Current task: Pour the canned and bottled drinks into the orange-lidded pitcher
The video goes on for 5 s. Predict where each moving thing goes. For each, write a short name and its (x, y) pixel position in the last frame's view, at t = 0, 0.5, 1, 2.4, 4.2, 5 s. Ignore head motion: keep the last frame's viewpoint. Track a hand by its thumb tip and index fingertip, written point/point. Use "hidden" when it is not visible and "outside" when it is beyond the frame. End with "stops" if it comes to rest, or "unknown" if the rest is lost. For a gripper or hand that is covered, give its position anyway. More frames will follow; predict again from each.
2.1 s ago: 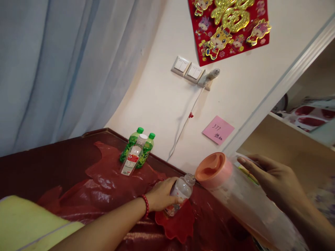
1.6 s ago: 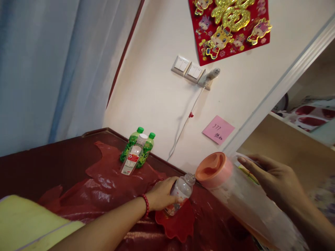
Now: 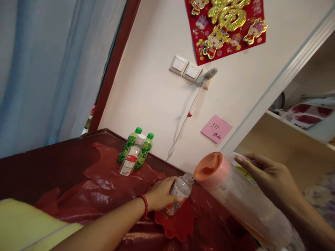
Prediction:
clear pitcher with orange lid: (242, 199) (241, 199) (241, 199) (239, 201) (224, 223) (231, 234)
left hand: (180, 202)/(183, 183) (180, 201)/(183, 183) (180, 202)/(183, 184) (180, 202)/(182, 185) (183, 193)/(182, 177) (182, 193)/(179, 175)
right hand: (237, 159)/(236, 160) (237, 159)/(237, 161) (236, 159)/(236, 160) (233, 159)/(234, 163) (266, 216)/(257, 221) outside

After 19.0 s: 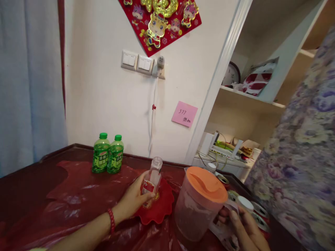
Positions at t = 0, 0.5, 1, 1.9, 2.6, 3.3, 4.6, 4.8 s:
clear pitcher with orange lid: hidden hidden (197, 191) (193, 181) (195, 172) (194, 168) stops
left hand: (153, 193)/(152, 171) (152, 196)/(151, 173) (149, 198)/(151, 173) stops

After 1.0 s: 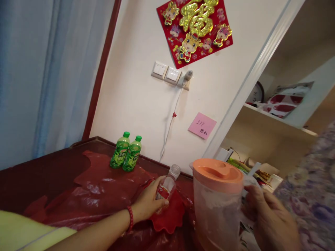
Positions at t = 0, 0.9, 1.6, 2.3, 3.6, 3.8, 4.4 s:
clear pitcher with orange lid: (217, 207) (216, 195) (218, 187) (217, 183) stops
right hand: (250, 186)/(245, 193) (222, 157)/(222, 162) (216, 152)/(219, 155) (211, 147)/(214, 150) stops

